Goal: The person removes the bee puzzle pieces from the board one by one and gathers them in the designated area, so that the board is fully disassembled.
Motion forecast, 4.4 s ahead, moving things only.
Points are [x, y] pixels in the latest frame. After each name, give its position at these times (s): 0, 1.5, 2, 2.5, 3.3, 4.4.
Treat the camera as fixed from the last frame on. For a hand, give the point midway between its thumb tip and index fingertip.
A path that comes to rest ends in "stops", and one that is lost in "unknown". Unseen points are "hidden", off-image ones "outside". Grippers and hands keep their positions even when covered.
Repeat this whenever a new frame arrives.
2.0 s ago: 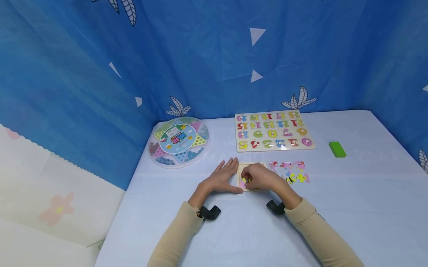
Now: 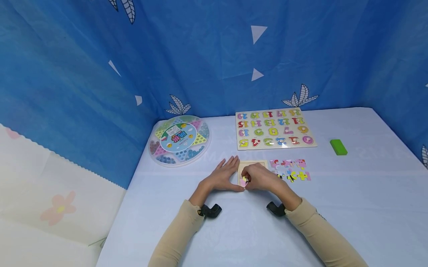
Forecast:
pink corner bee puzzle piece with yellow and black patch: [244, 182] [271, 181] [277, 186] stops
right hand: [244, 184] [272, 184] [278, 189] stops

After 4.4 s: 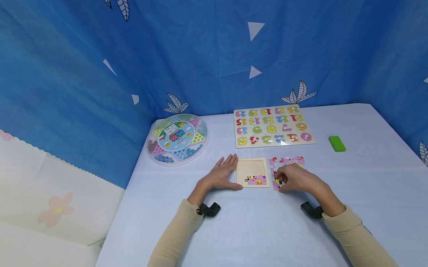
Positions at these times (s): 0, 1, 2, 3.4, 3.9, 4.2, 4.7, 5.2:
right hand: [278, 188] [278, 188] [262, 184] [253, 184] stops

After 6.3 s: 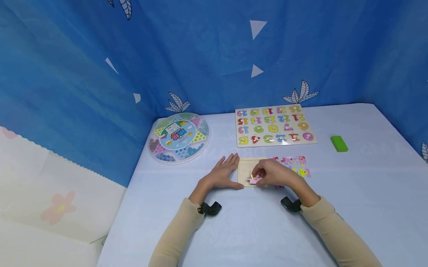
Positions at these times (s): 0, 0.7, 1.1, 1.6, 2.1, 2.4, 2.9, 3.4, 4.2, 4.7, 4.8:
pink edge bee puzzle piece with stripes: [254, 179] [268, 178] [276, 179] [288, 181] [293, 183] [294, 184] [295, 184] [294, 184] hidden hidden hidden
right hand: [255, 183] [270, 182] [278, 183] [290, 185] [295, 188] [296, 189] [295, 190] [295, 190] [275, 182] [266, 182] [264, 182]

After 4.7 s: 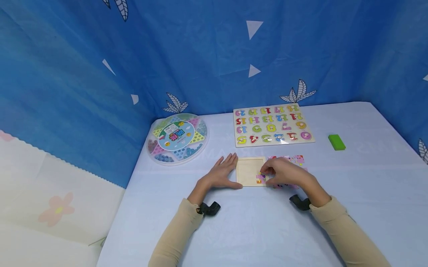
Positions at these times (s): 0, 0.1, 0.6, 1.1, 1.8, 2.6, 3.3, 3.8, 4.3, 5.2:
pink corner bee puzzle piece with orange patch: [261, 179] [261, 179] [260, 179] [261, 178] [261, 179] [262, 176] [277, 175] [289, 178] [301, 180] [307, 185]
right hand: [264, 181] [262, 181] [260, 180] [261, 181] [261, 182] [262, 179] [279, 177] [290, 179] [303, 182] [310, 188]

